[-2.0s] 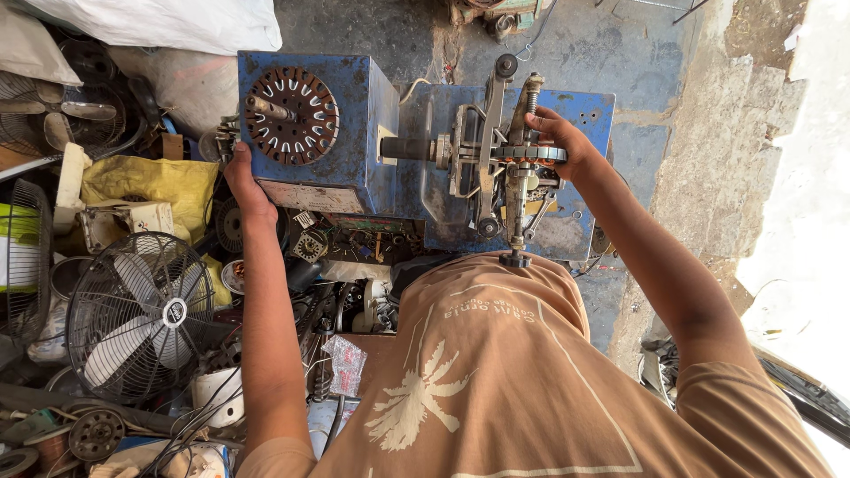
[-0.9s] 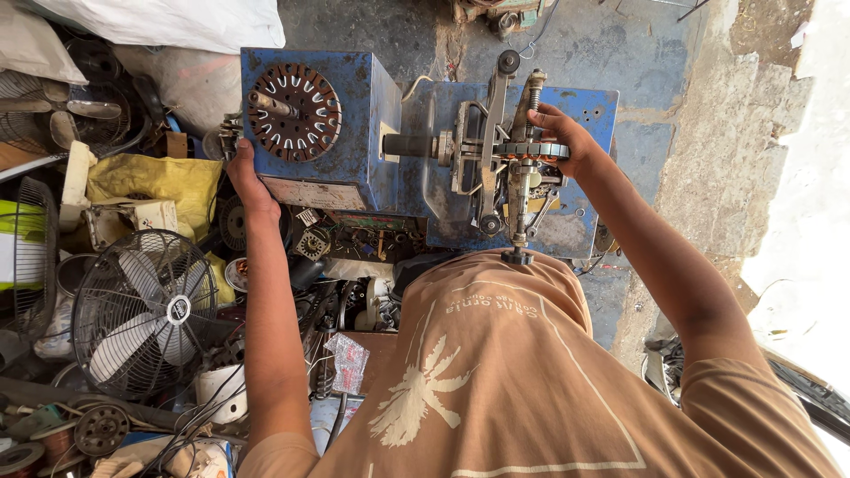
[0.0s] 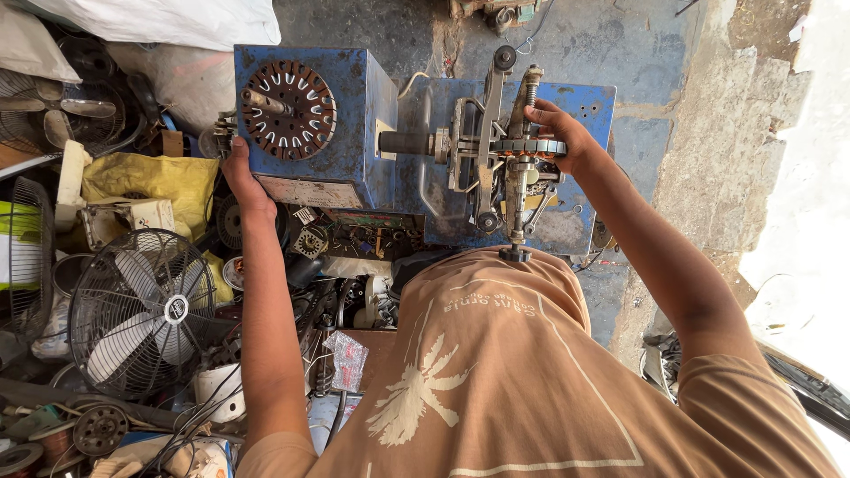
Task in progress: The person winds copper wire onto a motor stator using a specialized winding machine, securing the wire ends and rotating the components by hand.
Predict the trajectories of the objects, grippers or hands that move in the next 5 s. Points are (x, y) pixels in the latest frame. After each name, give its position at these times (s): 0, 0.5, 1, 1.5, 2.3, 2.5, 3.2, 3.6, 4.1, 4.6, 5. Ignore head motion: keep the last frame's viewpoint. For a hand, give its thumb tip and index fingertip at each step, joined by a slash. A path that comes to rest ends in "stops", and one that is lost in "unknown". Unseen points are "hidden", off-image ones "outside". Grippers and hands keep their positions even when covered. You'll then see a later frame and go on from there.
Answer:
copper-wound motor stator on a shaft: (530, 146) (531, 146) (530, 149) (517, 152) (497, 144) (510, 150) (534, 166) (541, 169) (535, 158) (529, 160) (527, 160)
left hand: (237, 143)/(258, 138) (236, 145)/(254, 137) (235, 148)/(252, 136) (218, 150)/(230, 131) (219, 152)/(230, 125) (221, 159)/(232, 134) (236, 176)/(241, 167) (241, 178)/(253, 178) (233, 162)/(239, 151) (229, 158)/(249, 147) (230, 158)/(249, 146)
right hand: (529, 109)/(528, 102) (528, 108)/(526, 101) (527, 110)/(524, 103) (519, 112)/(516, 99) (500, 102)/(512, 81) (512, 109)/(514, 90) (531, 126)/(520, 111) (535, 127)/(527, 115) (533, 115)/(524, 108) (528, 121)/(532, 112) (529, 122)/(529, 115)

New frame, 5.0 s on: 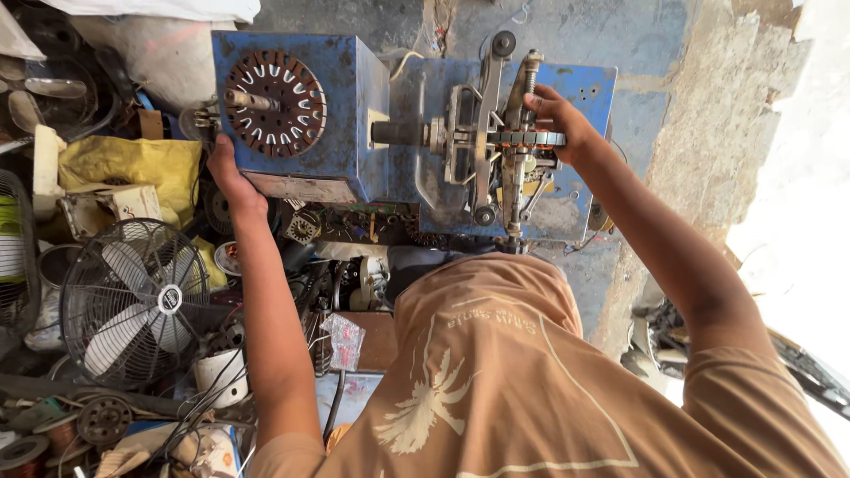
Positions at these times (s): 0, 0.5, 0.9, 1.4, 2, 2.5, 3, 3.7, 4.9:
copper-wound motor stator on a shaft: (529, 138) (528, 142) (526, 137) (532, 137) (534, 136) (533, 135) (538, 136) (559, 136) (576, 133)
left hand: (221, 142)/(239, 128) (224, 143)/(240, 130) (226, 138)/(244, 128) (231, 138)/(247, 158) (231, 140)/(245, 146) (229, 138)/(244, 144) (464, 196)/(461, 180) (595, 103)/(606, 94) (545, 120)/(531, 127)
right hand: (532, 99)/(531, 90) (529, 98)/(528, 88) (528, 96)/(528, 85) (535, 95)/(534, 86) (534, 95)/(535, 85) (533, 95)/(528, 87) (514, 158)/(550, 124) (523, 153)/(545, 136) (584, 142)/(591, 119)

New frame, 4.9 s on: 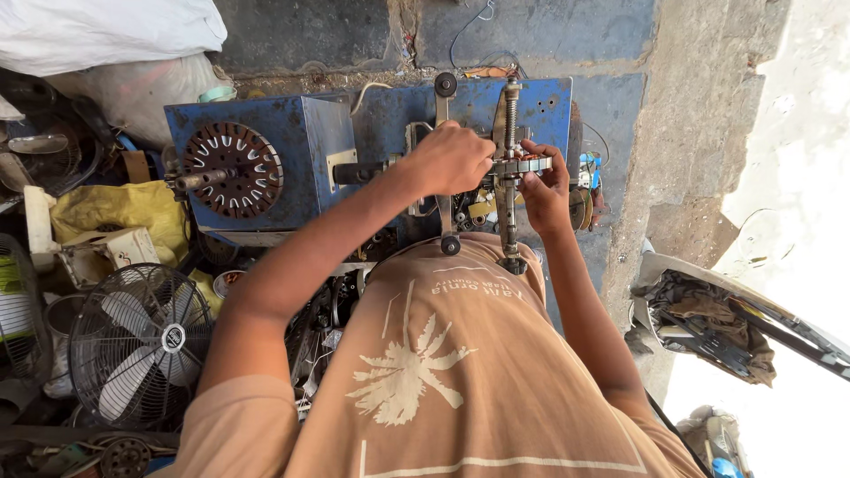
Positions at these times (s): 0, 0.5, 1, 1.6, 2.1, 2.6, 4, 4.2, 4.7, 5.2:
copper-wound motor stator on a shaft: (521, 166) (522, 166) (520, 167) (515, 169) (508, 171) (495, 174) (513, 162) stops
left hand: (484, 162)/(473, 168) (512, 151)/(502, 146) (513, 158)/(507, 150) (511, 152)/(509, 143) (498, 151)/(505, 140) (480, 218)/(482, 213) (505, 146)/(497, 134) (504, 134)/(496, 122) (494, 126)/(488, 111) (491, 104)/(480, 105)
right hand: (528, 175)/(535, 149) (537, 179)/(548, 144) (513, 180)/(535, 154) (507, 182)/(532, 156) (528, 187)/(507, 164) (517, 186)/(497, 163) (504, 177)/(504, 180) (494, 184)/(498, 183) (415, 260)/(405, 240) (502, 198)/(545, 157)

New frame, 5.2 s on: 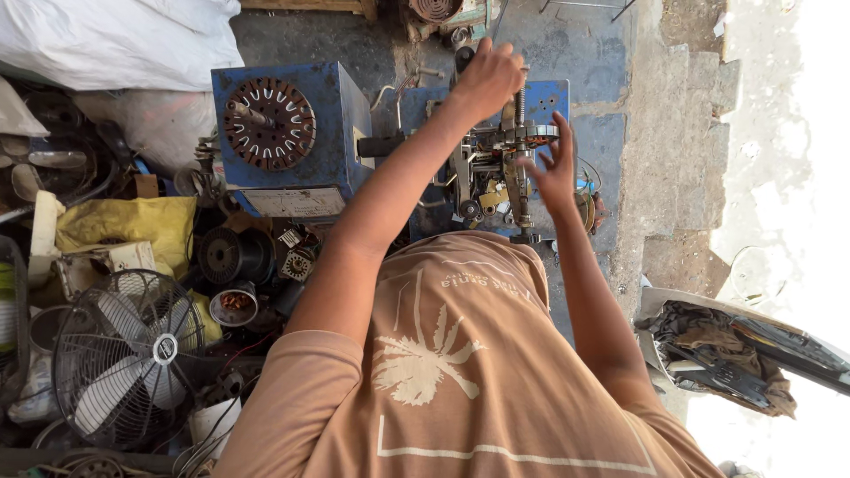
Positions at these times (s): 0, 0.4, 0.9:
right hand: (527, 153)/(565, 116) (519, 150)/(549, 126) (551, 133)/(547, 129)

